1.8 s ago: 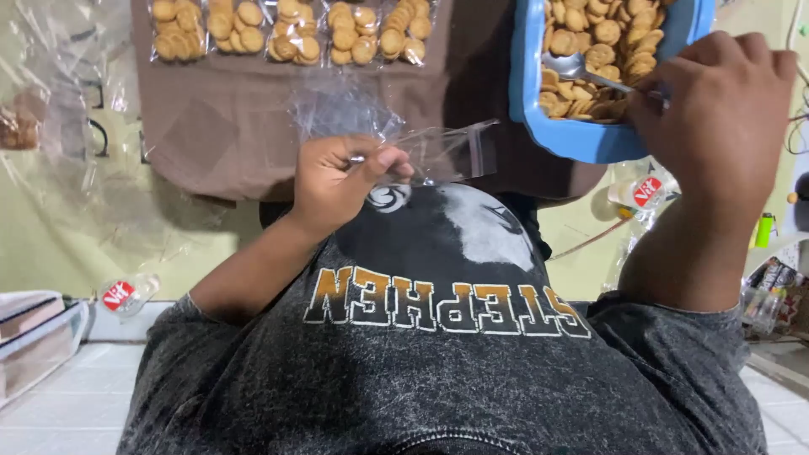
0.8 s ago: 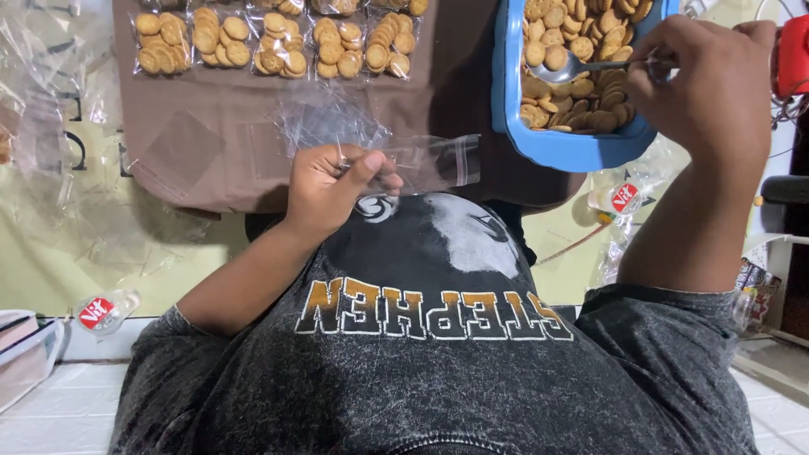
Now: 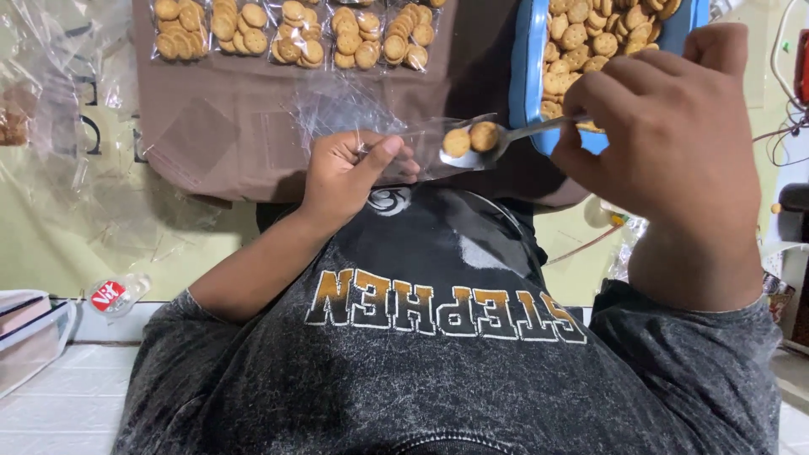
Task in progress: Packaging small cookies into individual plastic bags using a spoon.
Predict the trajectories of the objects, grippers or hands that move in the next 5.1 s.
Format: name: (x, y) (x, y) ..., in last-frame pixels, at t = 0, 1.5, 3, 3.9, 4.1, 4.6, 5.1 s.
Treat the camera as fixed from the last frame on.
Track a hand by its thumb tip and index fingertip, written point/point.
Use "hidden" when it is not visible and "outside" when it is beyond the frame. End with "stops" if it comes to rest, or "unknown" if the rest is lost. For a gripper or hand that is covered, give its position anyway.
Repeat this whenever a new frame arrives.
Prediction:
metal spoon: (508, 135) (614, 76) (542, 127) (469, 140) (447, 125) (438, 130) (686, 35)
small clear plastic bag for cookies: (430, 149) (425, 146) (422, 158) (430, 155) (421, 145) (416, 147) (410, 130)
left hand: (398, 143)/(409, 154) (390, 143)/(391, 145) (392, 146)/(402, 159) (400, 143)/(413, 139) (374, 129)/(399, 126) (374, 126)/(406, 122) (364, 124)/(391, 113)
right hand: (576, 106)/(588, 121) (651, 83)/(668, 73) (613, 110)/(623, 118) (504, 123)/(524, 143) (507, 105)/(504, 131) (489, 121)/(496, 141) (741, 50)/(748, 54)

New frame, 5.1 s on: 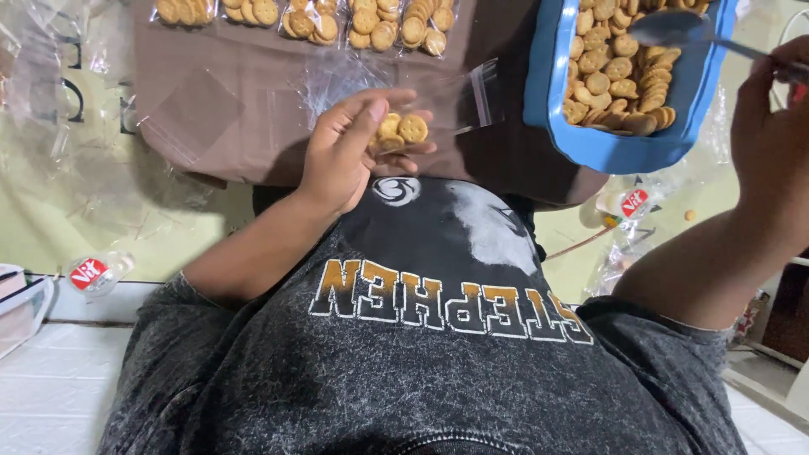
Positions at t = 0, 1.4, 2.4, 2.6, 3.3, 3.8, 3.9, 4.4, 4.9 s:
metal spoon: (710, 39) (652, 81) (476, 108) (488, 88) (498, 108) (504, 106) (535, 85) (713, 20) (631, 67)
small clear plastic bag for cookies: (430, 116) (443, 129) (434, 127) (430, 121) (426, 116) (435, 124) stops
left hand: (383, 107)/(410, 98) (399, 119)/(422, 110) (391, 114)/(419, 107) (390, 108)/(416, 101) (378, 100)/(413, 95) (386, 110)/(419, 102) (383, 104)/(418, 102) (387, 109)/(415, 105) (389, 108)/(418, 107)
right hand: (764, 58)/(771, 62) (706, 86)/(724, 82) (529, 101)/(538, 122) (554, 84)/(564, 103) (550, 114)/(575, 125) (562, 119)/(587, 116) (624, 105)/(640, 109) (719, 18)/(735, 44) (643, 73)/(682, 72)

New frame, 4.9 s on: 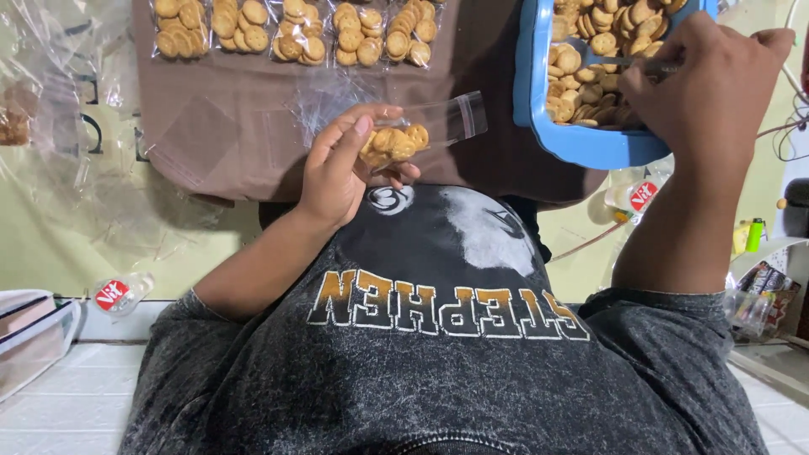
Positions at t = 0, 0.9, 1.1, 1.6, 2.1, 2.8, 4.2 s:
metal spoon: (617, 61) (624, 63) (623, 83) (506, 127) (509, 136) (500, 123) (655, 8)
left hand: (368, 121)/(398, 118) (368, 122)/(400, 119) (372, 123)/(404, 119) (382, 129)/(411, 123) (381, 125)/(405, 127) (387, 136)/(398, 116) (396, 137)/(399, 112)
right hand: (631, 66)/(669, 62) (676, 69)/(697, 65) (675, 89)/(708, 83) (570, 105)/(595, 126) (559, 128)/(602, 135) (574, 116)/(592, 152) (704, 33)/(719, 37)

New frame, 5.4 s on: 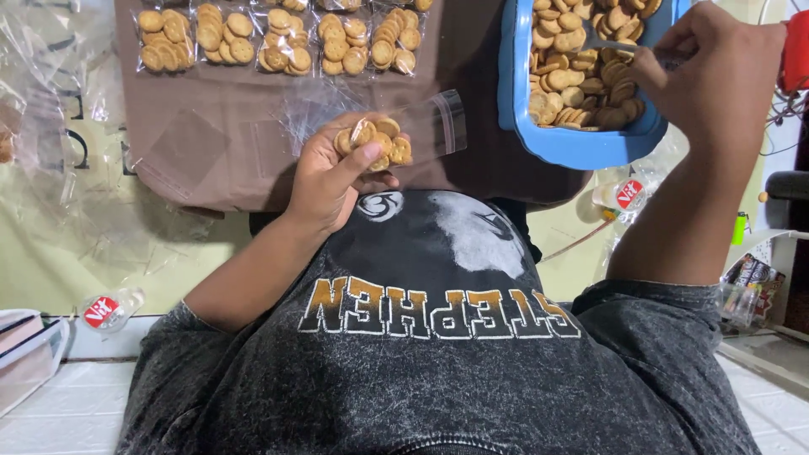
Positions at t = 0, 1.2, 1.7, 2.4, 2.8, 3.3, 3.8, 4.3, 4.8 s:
metal spoon: (609, 44) (556, 104) (637, 55) (609, 63) (595, 57) (614, 58) (589, 83) (458, 111) (613, 80)
small clear plastic bag for cookies: (396, 135) (406, 136) (395, 132) (397, 133) (398, 135) (400, 136) (404, 130) (411, 127) (383, 125)
left hand: (380, 145)/(386, 122) (380, 148)/(388, 121) (352, 142)/(380, 115) (351, 142)/(380, 114) (349, 145)/(381, 116) (357, 146)/(387, 118) (364, 142)/(387, 114) stops
right hand: (641, 54)/(668, 52) (619, 119)/(646, 107) (685, 81)/(709, 100) (657, 66)/(666, 84) (631, 54)/(665, 58) (661, 60)/(686, 66) (634, 83)/(675, 83) (498, 105)/(545, 142) (658, 99)/(678, 98)

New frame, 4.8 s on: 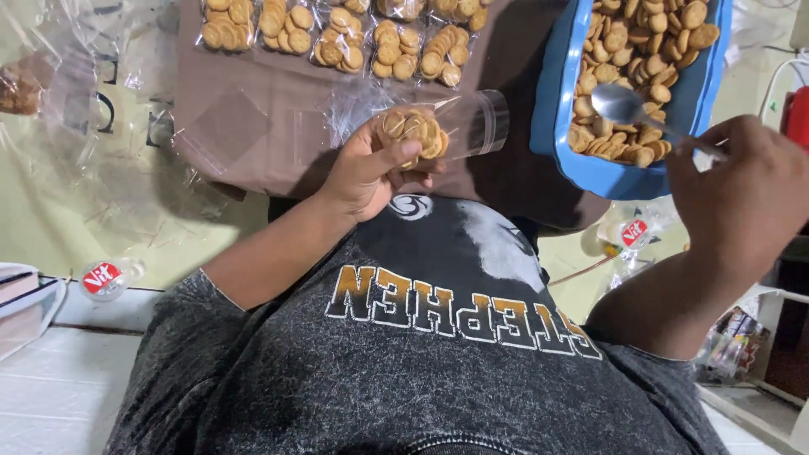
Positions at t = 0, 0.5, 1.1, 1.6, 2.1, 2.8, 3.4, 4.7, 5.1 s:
small clear plastic bag for cookies: (436, 130) (436, 122) (452, 161) (443, 175) (439, 185) (427, 175) (449, 162) hidden hidden
left hand: (419, 147)/(427, 124) (411, 140)/(423, 98) (439, 175)/(437, 139) (437, 157)/(437, 153) (418, 151)/(424, 153) (430, 154)/(432, 147) (434, 179)/(431, 133) unknown
right hand: (690, 144)/(709, 146) (547, 220)/(554, 192) (487, 168)/(453, 157) (451, 179)/(451, 144) (476, 158)/(455, 144) (435, 198)/(434, 156) (470, 179)/(467, 156) (446, 198)/(433, 175) (447, 189)/(438, 174)

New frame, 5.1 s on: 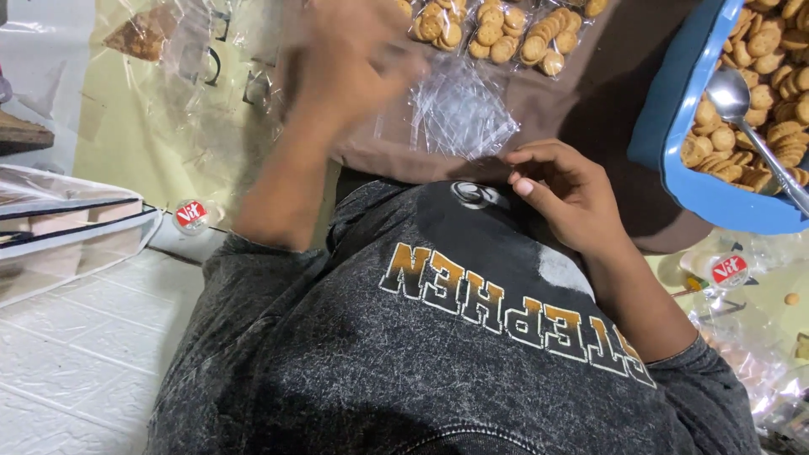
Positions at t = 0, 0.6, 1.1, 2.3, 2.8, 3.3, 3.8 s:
empty clear plastic bag: hidden (479, 119) (483, 126) (570, 149) (542, 148) (530, 162) (502, 159)
left hand: (437, 92)/(440, 63) (480, 148)/(477, 148) (503, 169)/(496, 169) (452, 112)/(434, 115) (458, 108)/(457, 70) (526, 151)/(522, 158) (498, 136)/(516, 156)
right hand: (516, 181)/(510, 164) (530, 170)/(528, 153) (506, 168)/(506, 149) (618, 131)/(595, 139) (597, 135)/(585, 135) (572, 169)/(601, 110) (577, 175)/(582, 128)

